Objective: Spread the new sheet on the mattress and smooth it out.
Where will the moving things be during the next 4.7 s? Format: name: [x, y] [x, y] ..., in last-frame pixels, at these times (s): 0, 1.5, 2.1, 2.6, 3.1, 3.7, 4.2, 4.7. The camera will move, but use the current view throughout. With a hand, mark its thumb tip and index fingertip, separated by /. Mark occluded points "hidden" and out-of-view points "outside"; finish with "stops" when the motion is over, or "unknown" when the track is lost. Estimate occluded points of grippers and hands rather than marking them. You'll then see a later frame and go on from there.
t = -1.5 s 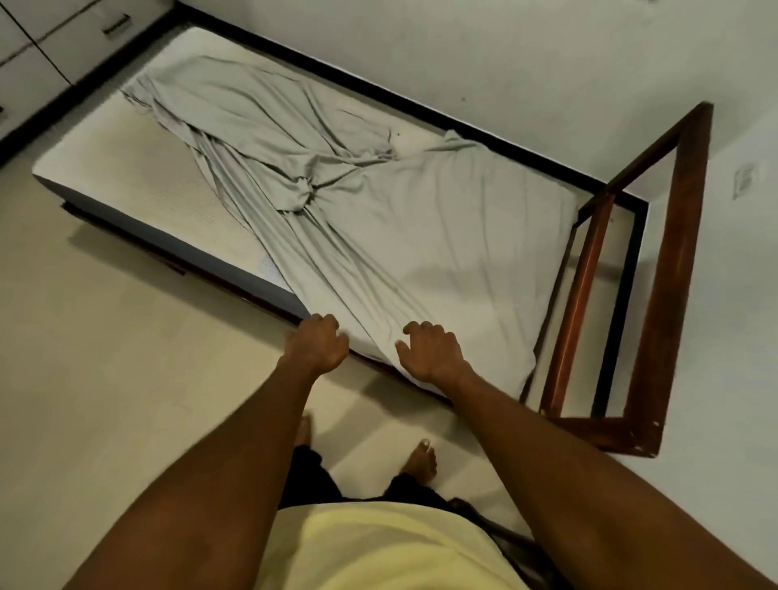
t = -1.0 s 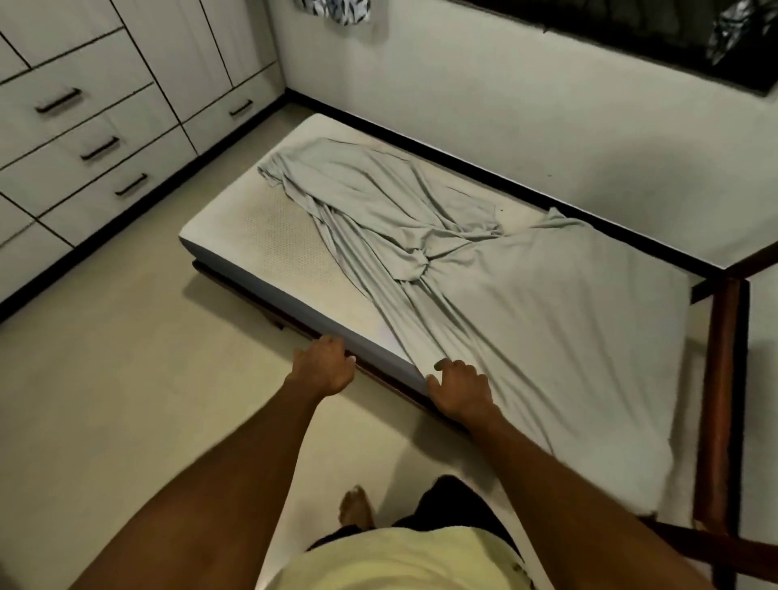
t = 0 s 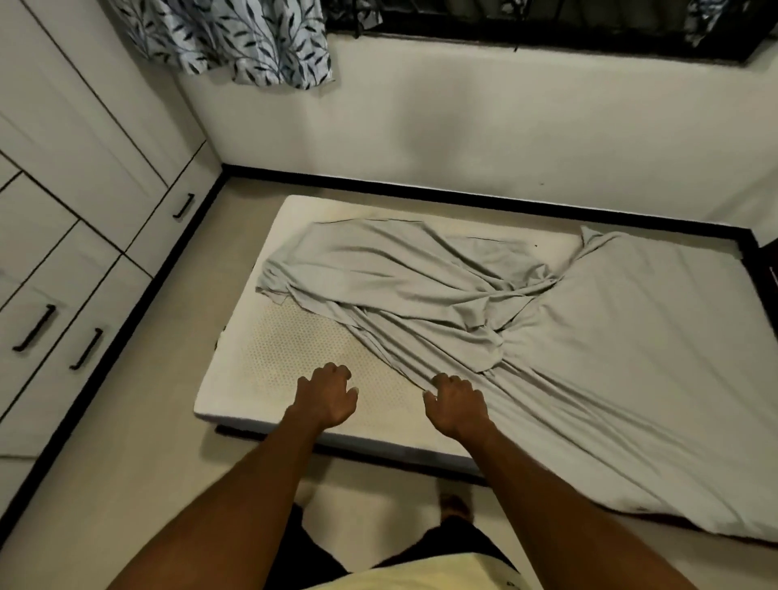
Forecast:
light grey bed sheet: [547, 328] [547, 328] [547, 328] [353, 308] [356, 334] [343, 333] [340, 337] [341, 324]
left hand: [356, 387]/[346, 374] [303, 299]/[314, 291] [328, 321]/[334, 320] [266, 383]/[273, 389] [255, 355]/[279, 348] [219, 365]/[229, 367] [235, 349]/[232, 351] [303, 298]/[313, 300]
right hand: [428, 393]/[439, 383] [336, 326]/[355, 331] [337, 353]/[356, 354] [296, 383]/[316, 394] [265, 429]/[281, 431] [264, 407]/[278, 405] [239, 364]/[257, 366] [274, 330]/[285, 332]

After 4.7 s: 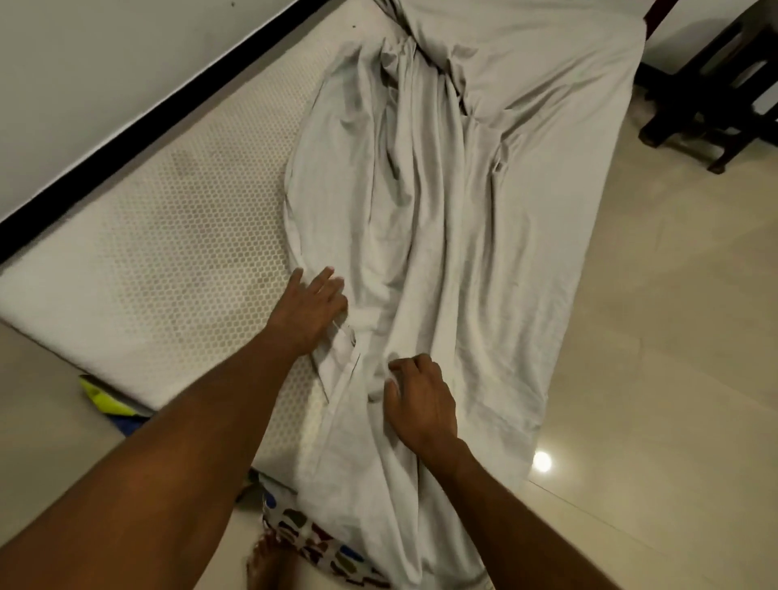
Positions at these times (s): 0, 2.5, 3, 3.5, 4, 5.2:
light grey bed sheet: [450, 231] [386, 206] [388, 219] [391, 214] [362, 253] [368, 280]
right hand: [389, 377]/[392, 362] [189, 350]/[198, 353] [171, 356]/[179, 360] [166, 389]/[170, 375] [362, 495]/[379, 488] [533, 443]/[538, 452]

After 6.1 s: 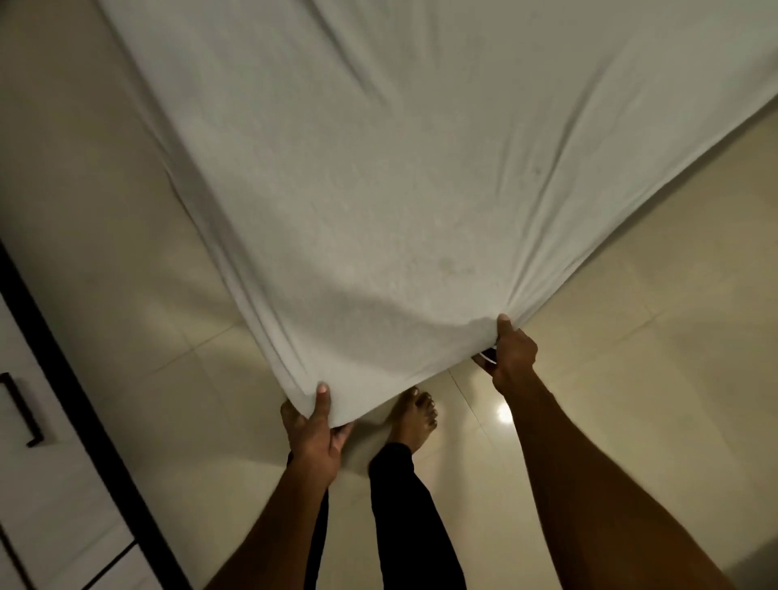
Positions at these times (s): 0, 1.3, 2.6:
light grey bed sheet: [425, 146] [384, 86] [341, 115]
left hand: [325, 384]/[313, 392] [323, 336]/[312, 337] [267, 300]/[283, 277]
right hand: [499, 318]/[494, 328] [438, 261]/[438, 259] [427, 239]/[414, 231]

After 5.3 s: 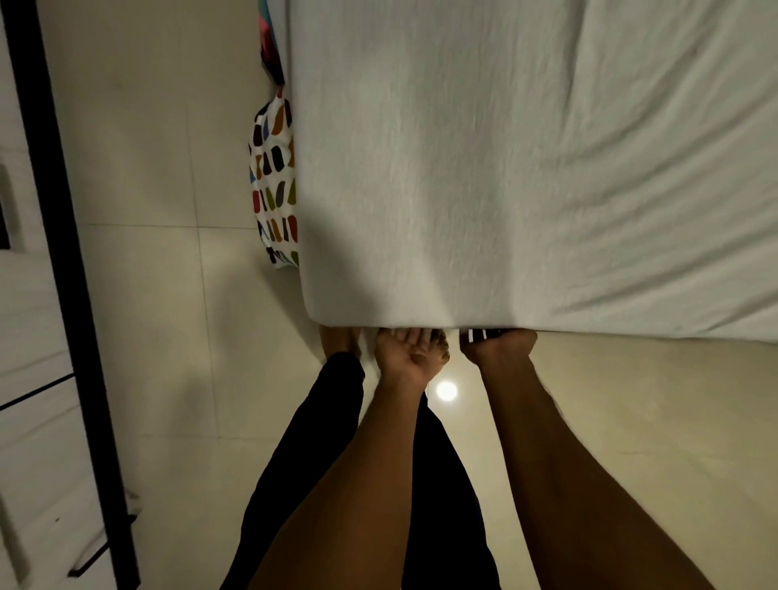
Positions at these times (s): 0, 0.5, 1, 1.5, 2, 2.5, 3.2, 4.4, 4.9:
light grey bed sheet: [547, 152] outside outside outside outside outside outside outside outside
left hand: [393, 319]/[416, 314] [416, 353]/[425, 339] [409, 305]/[392, 239] [316, 300]/[302, 177] unknown
right hand: [515, 309]/[495, 299] [564, 328]/[599, 315] [443, 306]/[484, 256] [473, 291]/[508, 229] unknown

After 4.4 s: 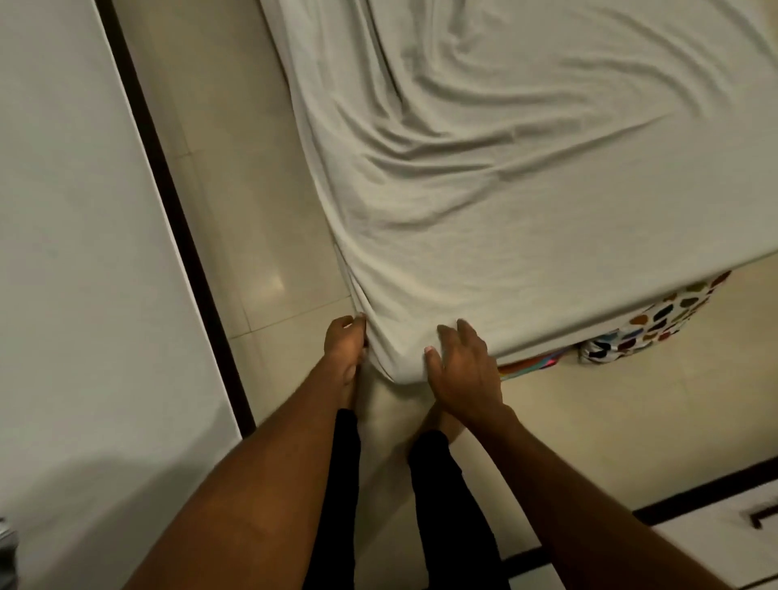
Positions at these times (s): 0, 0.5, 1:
light grey bed sheet: [523, 140] [492, 179] [478, 193]
left hand: [363, 319]/[368, 329] [334, 347]/[339, 351] [358, 356]/[366, 366]
right hand: [430, 350]/[442, 331] [427, 348]/[442, 322] [449, 349]/[458, 331]

